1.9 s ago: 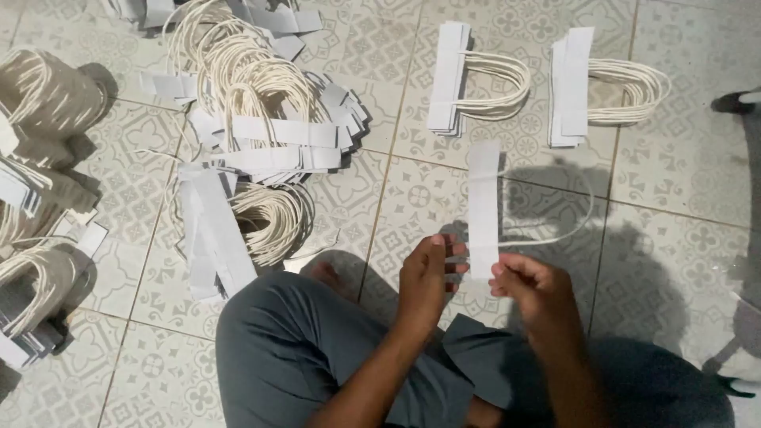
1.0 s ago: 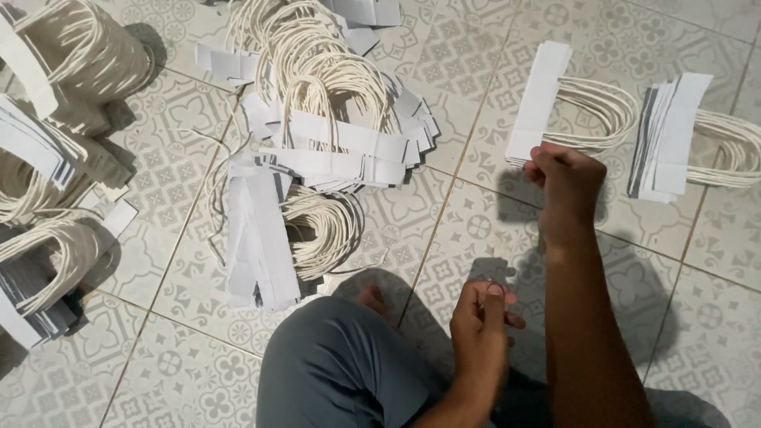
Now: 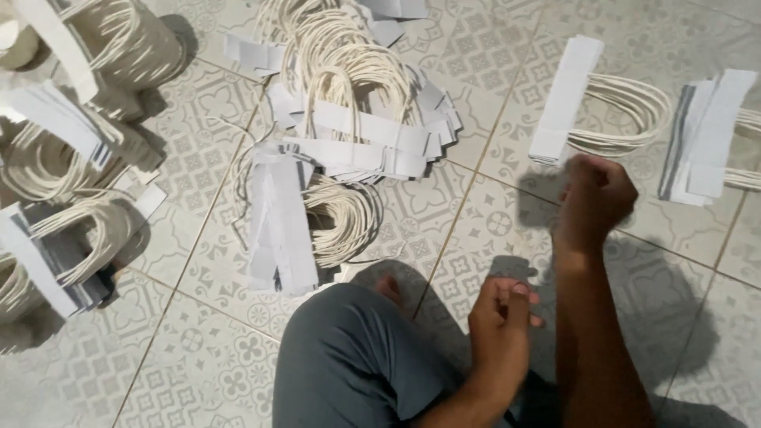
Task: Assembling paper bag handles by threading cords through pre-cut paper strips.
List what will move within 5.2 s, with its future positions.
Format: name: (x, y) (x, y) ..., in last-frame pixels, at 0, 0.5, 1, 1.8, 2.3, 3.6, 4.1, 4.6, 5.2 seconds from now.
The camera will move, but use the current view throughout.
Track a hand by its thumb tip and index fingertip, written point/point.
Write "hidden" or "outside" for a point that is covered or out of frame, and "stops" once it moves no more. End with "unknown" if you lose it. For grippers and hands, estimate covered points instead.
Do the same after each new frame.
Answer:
white paper strip handle with cord loop: (293, 224) (293, 224) (277, 201) (459, 174) (602, 317) (604, 362) (587, 354) (583, 362) (570, 346)
left hand: (520, 291)/(528, 293) (499, 300)/(507, 293) (272, 229)/(279, 222) (302, 235)/(306, 222) (587, 326)/(573, 282) (610, 326)/(589, 346) (600, 311)/(581, 342) (613, 319)/(585, 344) (593, 301)/(573, 330)
right hand: (584, 159)/(580, 164) (427, 218)/(433, 215) (303, 218)/(311, 207) (455, 198)/(459, 195) (590, 324)/(582, 331) (666, 342)/(653, 336) (637, 349)/(632, 339) (627, 348)/(619, 342) (640, 346)/(624, 342)

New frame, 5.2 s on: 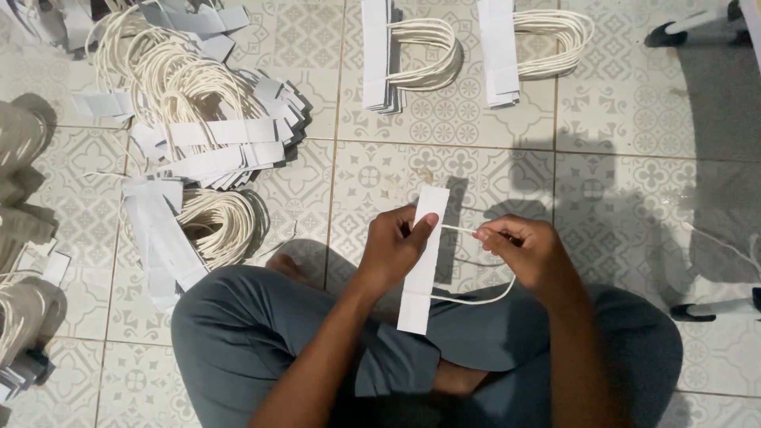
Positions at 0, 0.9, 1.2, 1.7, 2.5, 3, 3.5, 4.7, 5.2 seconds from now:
white paper strip handle with cord loop: (423, 259) (421, 258) (419, 256) (419, 255) (421, 255) (419, 257) (422, 257) (415, 253) (412, 249)
left hand: (431, 214)/(423, 245) (429, 214)/(417, 245) (426, 210)/(415, 242) (426, 213)/(413, 244) (430, 216)/(418, 246) (428, 216)/(415, 244) (429, 218)/(419, 245) (422, 210)/(413, 240) (415, 206)/(409, 235)
right hand: (482, 236)/(475, 240) (490, 225)/(483, 243) (482, 230)/(479, 239) (478, 223)/(475, 235) (471, 234)/(470, 229) (467, 228)/(466, 239) (459, 231)/(457, 233) (460, 221)/(458, 224) (470, 216)/(468, 217)

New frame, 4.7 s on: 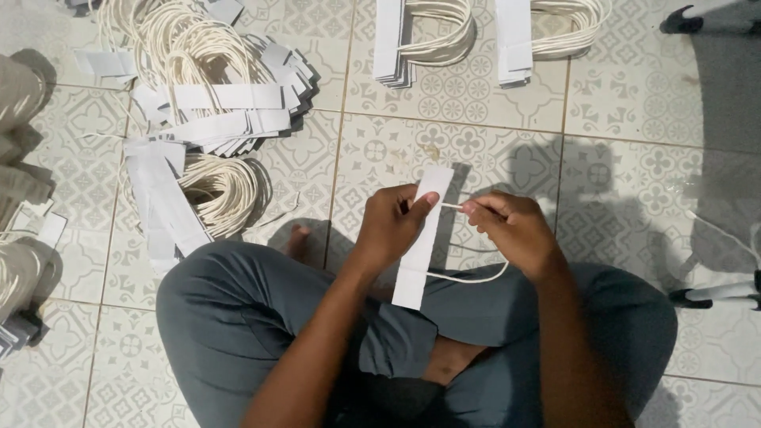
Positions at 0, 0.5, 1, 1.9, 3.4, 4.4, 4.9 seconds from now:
right hand: (469, 206)/(466, 209) (480, 201)/(477, 202) (480, 207)/(477, 207) (488, 198)/(484, 206) (475, 203)/(474, 208) (478, 207)/(476, 206) (472, 205)/(471, 207)

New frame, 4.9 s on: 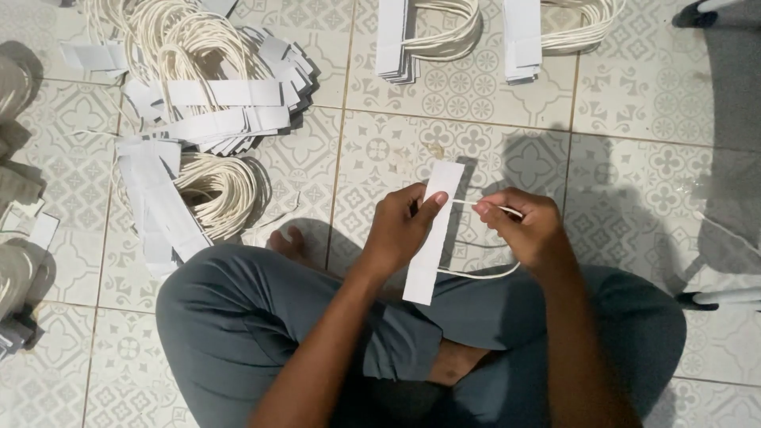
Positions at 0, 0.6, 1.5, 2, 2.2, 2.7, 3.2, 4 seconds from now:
left hand: (441, 192)/(427, 223) (432, 189)/(425, 221) (441, 191)/(432, 223) (437, 189)/(424, 222) (435, 191)/(425, 222) (447, 200)/(431, 229) (432, 188)/(419, 221) (424, 185)/(418, 217)
right hand: (477, 209)/(476, 210) (496, 198)/(492, 207) (479, 214)/(480, 212) (484, 209)/(483, 206) (483, 209)/(481, 208) (470, 215)/(470, 217) (487, 202)/(484, 203) (494, 198)/(494, 194)

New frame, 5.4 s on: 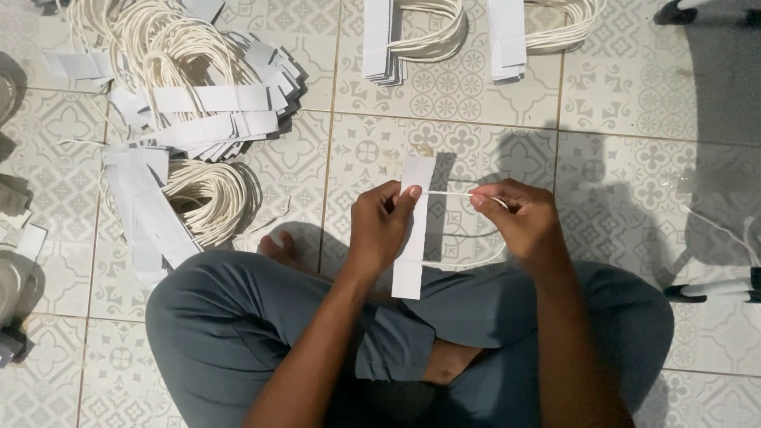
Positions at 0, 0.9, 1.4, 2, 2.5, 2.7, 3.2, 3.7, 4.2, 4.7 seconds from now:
right hand: (472, 201)/(472, 196) (486, 188)/(482, 192) (488, 192)/(486, 194) (491, 193)/(487, 194) (491, 192)/(487, 195) (489, 196)/(485, 197) (494, 192)/(489, 200) (493, 194)/(485, 205) (484, 195)/(483, 204) (491, 192)/(487, 198)

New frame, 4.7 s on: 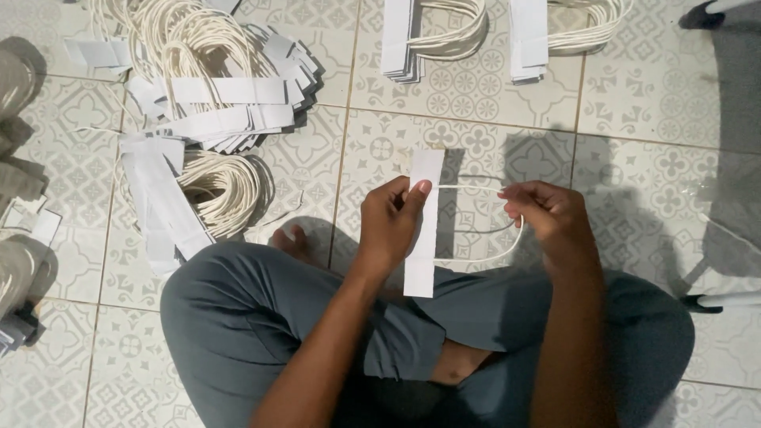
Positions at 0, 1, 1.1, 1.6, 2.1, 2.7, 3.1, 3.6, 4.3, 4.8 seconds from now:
white paper strip handle with cord loop: (422, 222) (421, 219) (420, 219) (422, 221) (420, 220) (422, 219) (421, 218) (445, 222) (436, 212) (436, 207)
left hand: (424, 183)/(417, 216) (418, 178)/(411, 213) (420, 178)/(412, 213) (424, 181)/(416, 216) (419, 178)/(412, 213) (423, 179)/(414, 215) (418, 175)/(412, 211) (453, 208)/(438, 221) (434, 199)/(425, 220) (431, 195)/(426, 214)
right hand: (508, 193)/(504, 198) (522, 194)/(513, 195) (516, 195)/(512, 196) (509, 191)/(504, 198) (519, 197)/(508, 197) (509, 193)/(503, 197) (514, 188)/(508, 189) (544, 180)/(539, 176) (532, 180)/(534, 180) (531, 185)/(533, 180)

